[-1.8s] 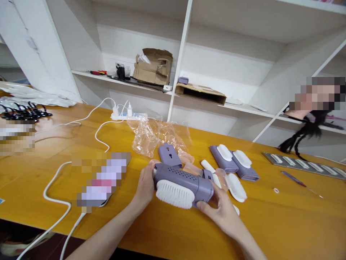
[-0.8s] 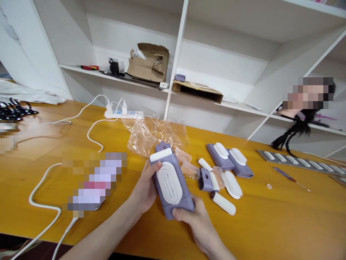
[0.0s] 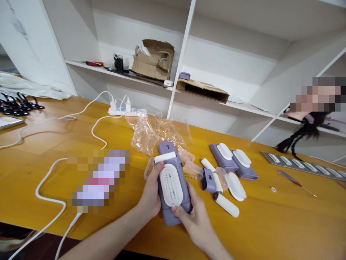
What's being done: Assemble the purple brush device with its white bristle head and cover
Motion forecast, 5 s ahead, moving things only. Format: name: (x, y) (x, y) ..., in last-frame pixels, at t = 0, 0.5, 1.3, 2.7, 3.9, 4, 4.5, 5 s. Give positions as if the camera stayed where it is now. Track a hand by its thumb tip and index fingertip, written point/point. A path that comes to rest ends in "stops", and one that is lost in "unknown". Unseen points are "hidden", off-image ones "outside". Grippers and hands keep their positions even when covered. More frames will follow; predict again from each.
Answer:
purple brush device with white bristles: (173, 189) (171, 186) (181, 195) (177, 192) (184, 195) (184, 190) (185, 192) (174, 195)
small white end cover: (165, 157) (162, 154) (163, 161) (155, 170) (164, 169) (166, 167) (173, 161) (180, 155)
left hand: (165, 161)/(163, 168) (161, 156)/(165, 160) (167, 161)/(169, 165) unknown
right hand: (173, 203)/(176, 179) (173, 215)/(174, 202) (192, 219)/(195, 208) (187, 217)/(187, 201) (196, 214)/(194, 199) (193, 210)/(194, 198) (195, 209)/(196, 195) (189, 241)/(176, 210)

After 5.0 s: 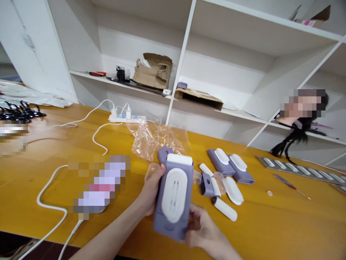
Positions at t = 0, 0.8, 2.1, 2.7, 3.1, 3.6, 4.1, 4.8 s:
purple brush device with white bristles: (174, 198) (174, 231) hidden (176, 182) (176, 188) (177, 186) (181, 192) (181, 193)
small white end cover: (180, 160) (188, 198) (183, 191) hidden hidden hidden hidden hidden
left hand: (166, 162)/(174, 172) (190, 197)/(195, 205) unknown
right hand: (189, 239)/(176, 213) (189, 195)/(188, 213) (183, 194)/(189, 190) (189, 191)/(189, 180) (191, 195)/(188, 189) (189, 202)/(188, 183) (192, 206)/(193, 193) (197, 215)/(192, 201)

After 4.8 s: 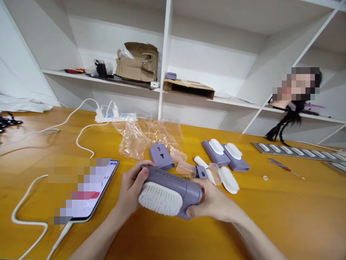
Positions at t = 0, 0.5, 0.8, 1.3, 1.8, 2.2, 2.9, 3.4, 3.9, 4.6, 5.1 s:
purple brush device with white bristles: (170, 191) (173, 197) (170, 198) (170, 202) (168, 198) (171, 182) (157, 182) (153, 187) (150, 188) (153, 190) (169, 228)
left hand: (149, 167)/(155, 167) (146, 178)/(154, 173) (146, 176)/(154, 173) (150, 174)/(158, 175) (145, 169)/(153, 172) (136, 163)/(143, 147) (144, 164)/(147, 152) (137, 168)/(146, 153) (134, 169)/(144, 154) (146, 197)/(151, 158) (166, 220)/(174, 193)
right hand: (189, 213)/(183, 197) (191, 223)/(193, 207) (186, 226)/(190, 210) (185, 230)/(186, 215) (181, 228)/(184, 214) (186, 198)/(187, 190) (173, 201)/(169, 180) (167, 214)/(160, 187) (163, 215)/(162, 193) (158, 224)/(159, 197) unknown

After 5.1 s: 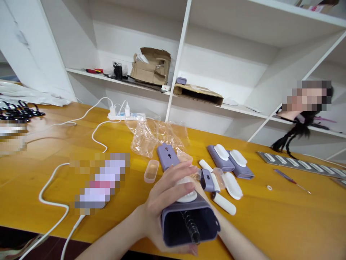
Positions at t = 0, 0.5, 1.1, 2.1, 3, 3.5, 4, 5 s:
purple brush device with white bristles: (188, 214) (172, 181) (165, 168) (159, 157) (161, 158) (163, 161) (163, 157) (172, 151)

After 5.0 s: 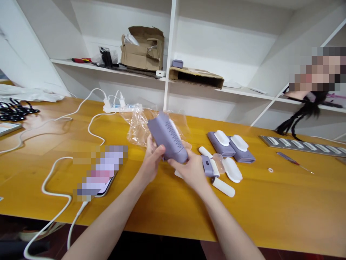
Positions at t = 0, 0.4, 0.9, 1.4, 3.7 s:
purple brush device with white bristles: (168, 139) (214, 120) (173, 150) (166, 149) (169, 163)
right hand: (172, 158)/(175, 154) (207, 144)/(205, 142) (179, 172)/(175, 164) (174, 173)/(177, 154) (172, 186)/(173, 186)

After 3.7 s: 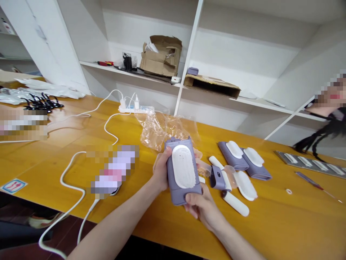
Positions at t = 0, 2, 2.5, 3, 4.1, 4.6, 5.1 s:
purple brush device with white bristles: (183, 172) (183, 174) (183, 176) (184, 172) (181, 172) (185, 168) (208, 156)
right hand: (185, 196)/(185, 196) (188, 203)/(193, 201) (184, 207)/(192, 209) (190, 198)/(193, 194) (188, 196)/(186, 189) (192, 188)/(196, 189) (218, 170)/(219, 173)

